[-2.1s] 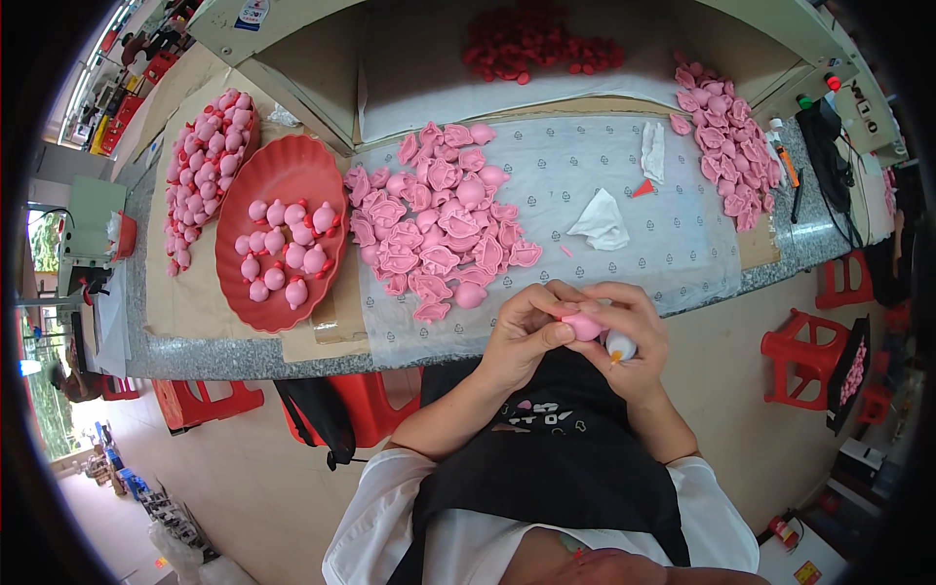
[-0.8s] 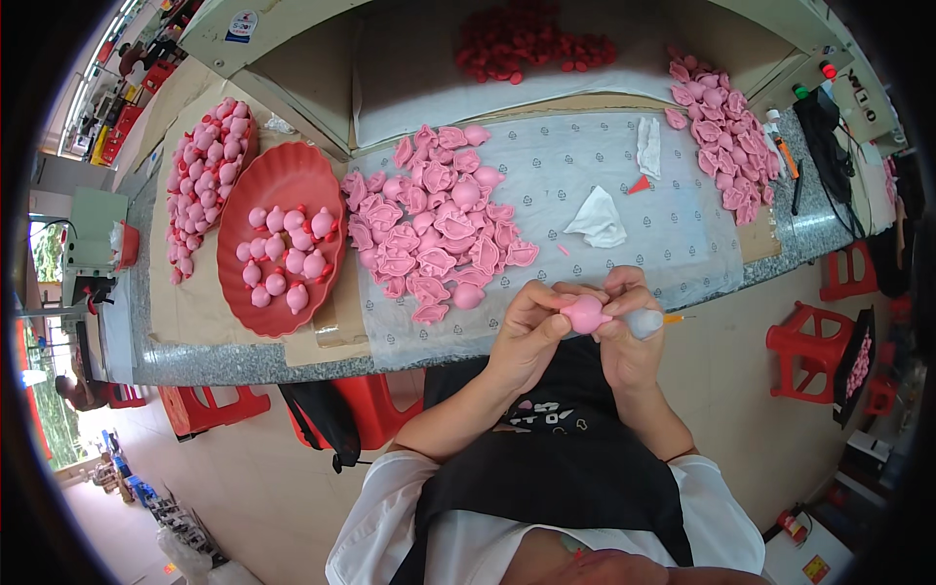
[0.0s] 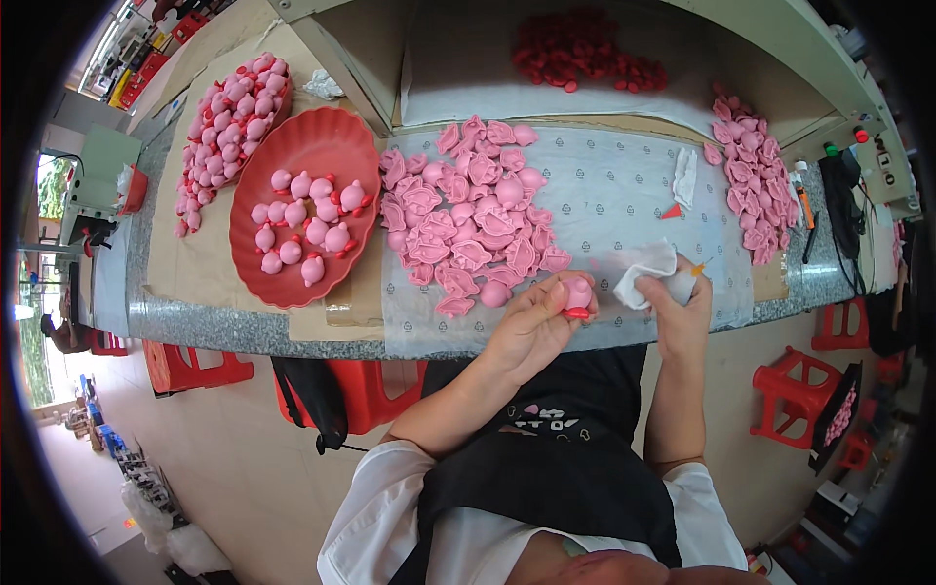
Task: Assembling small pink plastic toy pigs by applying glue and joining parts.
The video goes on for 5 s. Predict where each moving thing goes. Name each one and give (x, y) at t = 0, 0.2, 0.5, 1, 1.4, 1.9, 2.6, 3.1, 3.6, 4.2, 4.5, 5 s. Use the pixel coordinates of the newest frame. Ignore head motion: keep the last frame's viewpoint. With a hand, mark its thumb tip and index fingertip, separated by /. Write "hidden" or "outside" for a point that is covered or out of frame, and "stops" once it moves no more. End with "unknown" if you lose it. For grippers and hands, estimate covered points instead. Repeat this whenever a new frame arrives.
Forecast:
pink toy pig with red feet: (578, 295) (579, 290) (583, 294) (588, 301) (590, 303) (592, 306) (589, 327) (602, 340) (607, 322) (604, 338) (590, 329) (278, 233)
glue bottle with orange nozzle: (682, 285) (629, 301) (645, 316) (690, 328) (616, 342) (677, 325) (647, 343) (650, 352) (660, 334) (644, 328) (676, 306) (632, 273)
crumpled white tissue: (645, 272) (584, 284) (598, 312) (653, 310) (589, 305) (626, 238) stops
left hand: (555, 286)/(587, 278) (564, 289)/(593, 280) (579, 312)/(602, 295) (595, 320)/(590, 278) (584, 319)/(589, 277) (598, 333)/(595, 286) (570, 336)/(581, 316) (605, 367)/(601, 287) (596, 315)/(619, 283) (598, 313)/(627, 282) (577, 325)/(604, 292) (293, 235)/(276, 214)
right hand: (636, 280)/(639, 264) (593, 304)/(600, 286) (598, 318)/(606, 305) (642, 314)/(657, 302) (587, 323)/(597, 301) (629, 318)/(647, 297) (598, 351)/(615, 338) (604, 364)/(608, 323) (617, 345)/(624, 300) (613, 344)/(604, 316) (642, 312)/(639, 288) (617, 275)/(623, 257)

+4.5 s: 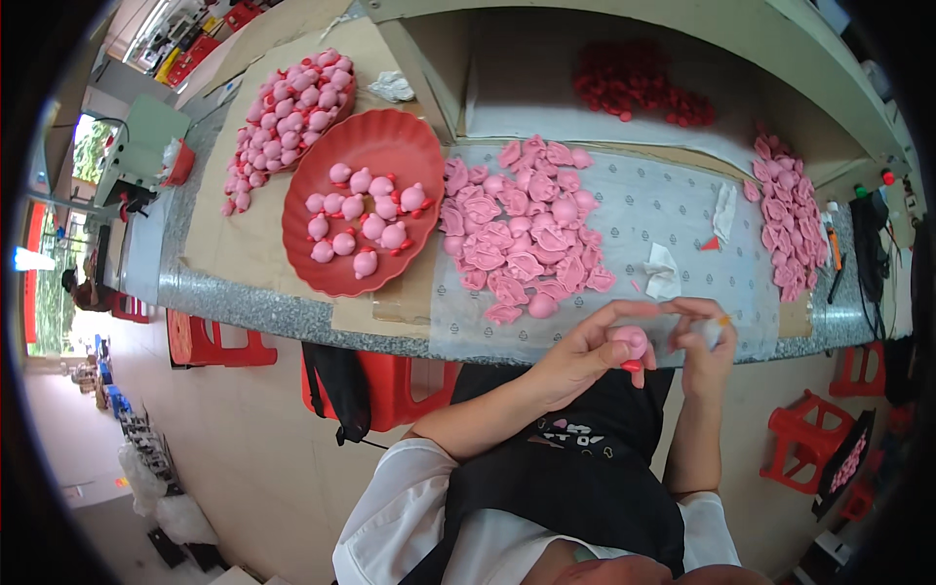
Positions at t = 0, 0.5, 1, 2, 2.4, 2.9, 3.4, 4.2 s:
pink toy pig with red feet: (630, 345) (337, 221) (351, 222) stops
glue bottle with orange nozzle: (709, 332) (670, 298) (678, 285) (623, 162) (607, 160) (695, 132) (636, 122) (714, 321)
pile of pink plastic half-shells: (524, 227) (524, 227) (534, 224) (538, 231) (538, 234) (561, 228) (569, 215) (568, 219)
left hand: (621, 339)/(645, 313) (353, 225)/(339, 202) (522, 241)/(503, 176) (565, 192)/(539, 138) (537, 268)/(522, 205) (562, 223)/(548, 165) (565, 293)/(596, 240) (628, 289)/(645, 271)
right hand: (678, 335)/(677, 312) (657, 298)/(664, 282) (656, 287)/(659, 262) (612, 170)/(599, 144) (603, 168)/(591, 146) (674, 132)/(669, 114) (639, 129)/(636, 107) (678, 311)/(682, 291)

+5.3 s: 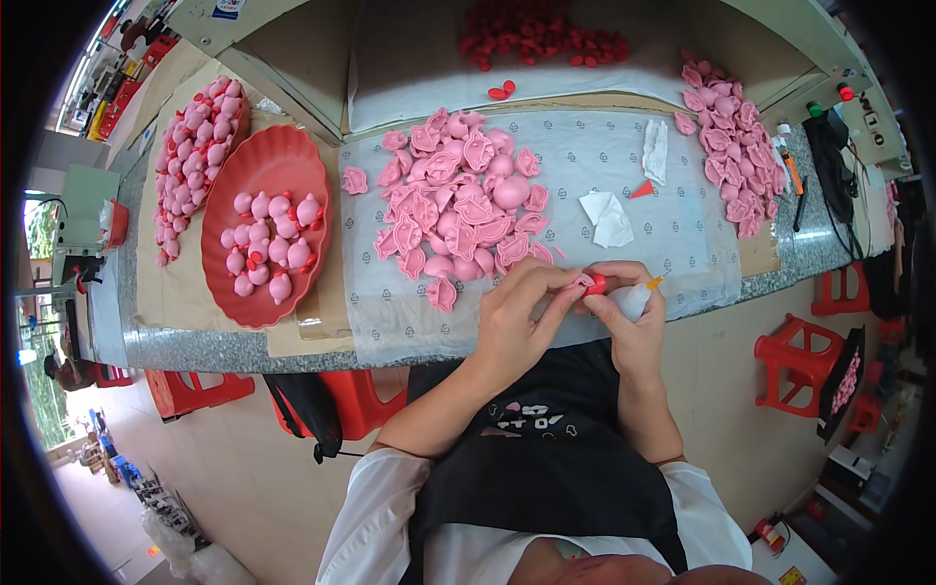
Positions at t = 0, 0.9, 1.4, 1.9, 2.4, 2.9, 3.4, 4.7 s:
glue bottle with orange nozzle: (633, 300) (625, 314) (636, 300) (633, 303) (702, 308) (671, 396) (651, 392) (647, 394)
pink plastic half-shell: (581, 284) (585, 297) (588, 305) (596, 317) (573, 284) (592, 309) (592, 310) hidden
red plastic feet piece: (597, 284) (596, 312) (600, 317) (605, 328) (567, 306) (582, 331) (579, 332) hidden
left hand: (571, 289)/(572, 274) (584, 296)/(576, 294) (578, 312)/(585, 295) (589, 352)/(605, 299) (534, 285)/(577, 248) (559, 310)/(599, 279) (559, 314)/(599, 284) unknown
right hand: (588, 298)/(597, 269) (579, 322)/(587, 298) (596, 318)/(609, 301) (612, 321)/(593, 284) (695, 322)/(712, 278) (649, 424)/(705, 383) (592, 423)/(677, 389) (594, 419)/(671, 394)

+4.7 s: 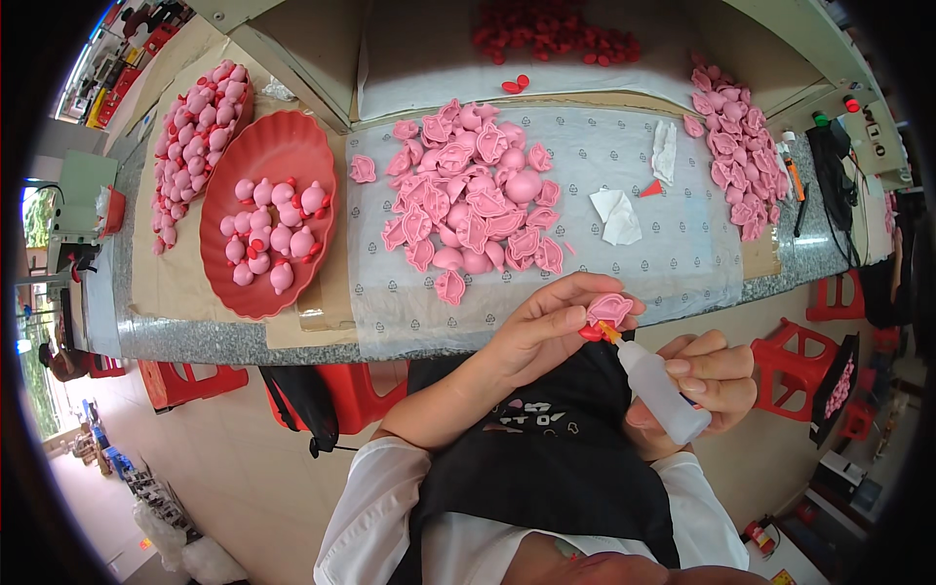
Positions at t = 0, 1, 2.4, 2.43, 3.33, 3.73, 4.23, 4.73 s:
glue bottle with orange nozzle: (661, 390) (676, 381) (687, 380) stops
right hand: (607, 415)/(686, 391) (622, 393)/(702, 377) (639, 393)/(716, 375) (639, 393)/(717, 375) (626, 392)/(698, 373) (649, 404)/(712, 371) (642, 401)/(713, 373) (645, 392)/(712, 369)

